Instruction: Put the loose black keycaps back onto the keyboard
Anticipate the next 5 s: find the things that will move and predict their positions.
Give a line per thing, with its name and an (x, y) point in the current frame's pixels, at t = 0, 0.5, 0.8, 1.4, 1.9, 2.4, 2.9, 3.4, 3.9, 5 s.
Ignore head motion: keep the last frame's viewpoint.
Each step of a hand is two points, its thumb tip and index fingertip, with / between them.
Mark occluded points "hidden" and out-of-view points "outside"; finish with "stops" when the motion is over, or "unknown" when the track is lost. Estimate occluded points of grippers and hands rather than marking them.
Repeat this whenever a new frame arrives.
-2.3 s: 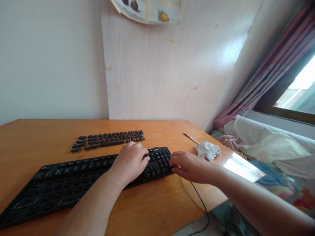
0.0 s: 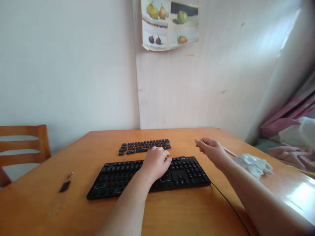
wire keycap puller with black handle: (64, 187) (64, 187) (64, 187) (64, 187) (64, 187) (64, 187) (64, 187) (62, 192) hidden (169, 157)
black keyboard: (149, 176) (149, 176) (149, 176) (157, 182) (157, 183) (159, 175) (158, 172) stops
left hand: (171, 158)/(171, 158) (161, 144)/(163, 142) (148, 136)/(149, 134) (97, 158)/(104, 158) (96, 161)/(105, 160) (107, 158)/(115, 156) (101, 148)/(110, 152) (77, 174)/(71, 177) (81, 173)/(85, 170) (167, 144)/(164, 138)
right hand: (197, 141)/(198, 148) (190, 149)/(196, 158) (190, 149)/(197, 159) (188, 153)/(193, 160) (187, 155)/(192, 161) (190, 152)/(191, 154) (193, 152)/(193, 154) (194, 154)/(194, 154) (193, 152)/(193, 154) (170, 166)/(170, 174)

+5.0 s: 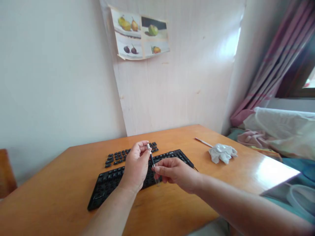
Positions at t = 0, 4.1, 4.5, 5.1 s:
wire keycap puller with black handle: (152, 161) (193, 146) stops
thin white-handled brush: (204, 142) (204, 142) (202, 141) (193, 141)
crumpled white wipe: (222, 153) (210, 162) (208, 161) (208, 161)
left hand: (151, 149)/(149, 143) (101, 164)/(101, 165) stops
right hand: (154, 169)/(156, 176) (211, 151)/(209, 151) (198, 146)/(201, 143) (192, 145)/(192, 140)

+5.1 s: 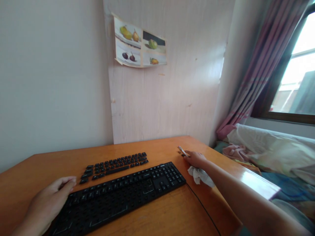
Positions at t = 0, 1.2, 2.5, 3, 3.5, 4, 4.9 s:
thin white-handled brush: (185, 153) hidden (171, 160) stops
black keycap: hidden hidden (92, 169) (93, 169) (91, 166) (72, 197) (73, 211)
left hand: (74, 178)/(76, 180) (65, 174)/(71, 178) (59, 173)/(77, 176) (63, 173)/(77, 178) stops
right hand: (184, 157)/(184, 152) (166, 160)/(165, 155) (96, 166)/(96, 167) (91, 171)/(95, 169) (92, 166)/(94, 166) (69, 201)/(70, 201) (69, 216)/(68, 216)

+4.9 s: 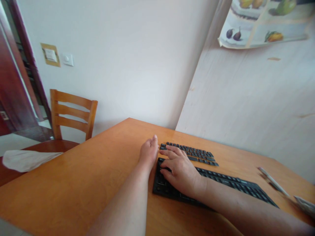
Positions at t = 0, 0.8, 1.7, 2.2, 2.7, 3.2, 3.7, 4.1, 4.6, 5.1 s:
black keycap: hidden hidden hidden hidden hidden (168, 143) (168, 143) (168, 143) (167, 141) (168, 169)
right hand: (163, 171)/(161, 170) (162, 171)/(162, 173) (167, 181)/(158, 170) (175, 179)/(163, 172) (175, 178)/(163, 172) (175, 142)/(173, 142) (168, 143)/(168, 141) (168, 143)/(168, 143) (168, 142)/(168, 142) (170, 172)/(168, 171)

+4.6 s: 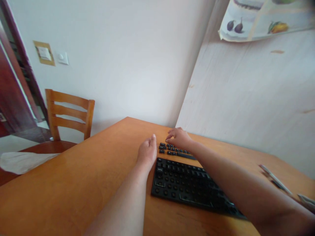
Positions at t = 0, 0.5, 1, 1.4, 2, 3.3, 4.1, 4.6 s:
black keycap: (166, 140) (167, 169) stops
right hand: (167, 141)/(167, 141) (170, 172)/(168, 171) (168, 173)/(166, 173) (168, 172)/(167, 174) (168, 171)/(167, 174) (168, 172)/(167, 172) (167, 172)/(167, 175) (171, 180)/(164, 172)

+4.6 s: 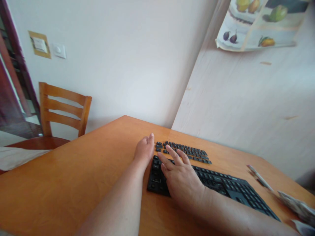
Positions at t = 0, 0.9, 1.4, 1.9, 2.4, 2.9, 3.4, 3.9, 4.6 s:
black keycap: hidden hidden hidden (167, 142) (167, 142) (167, 140) (169, 165) (167, 168) (167, 169)
right hand: (166, 177)/(160, 169) (172, 176)/(162, 173) (173, 164)/(166, 163) (171, 141)/(170, 141) (167, 142)/(168, 142) (168, 140)/(168, 141) (170, 168)/(169, 168) (169, 171)/(168, 172) (169, 174)/(172, 177)

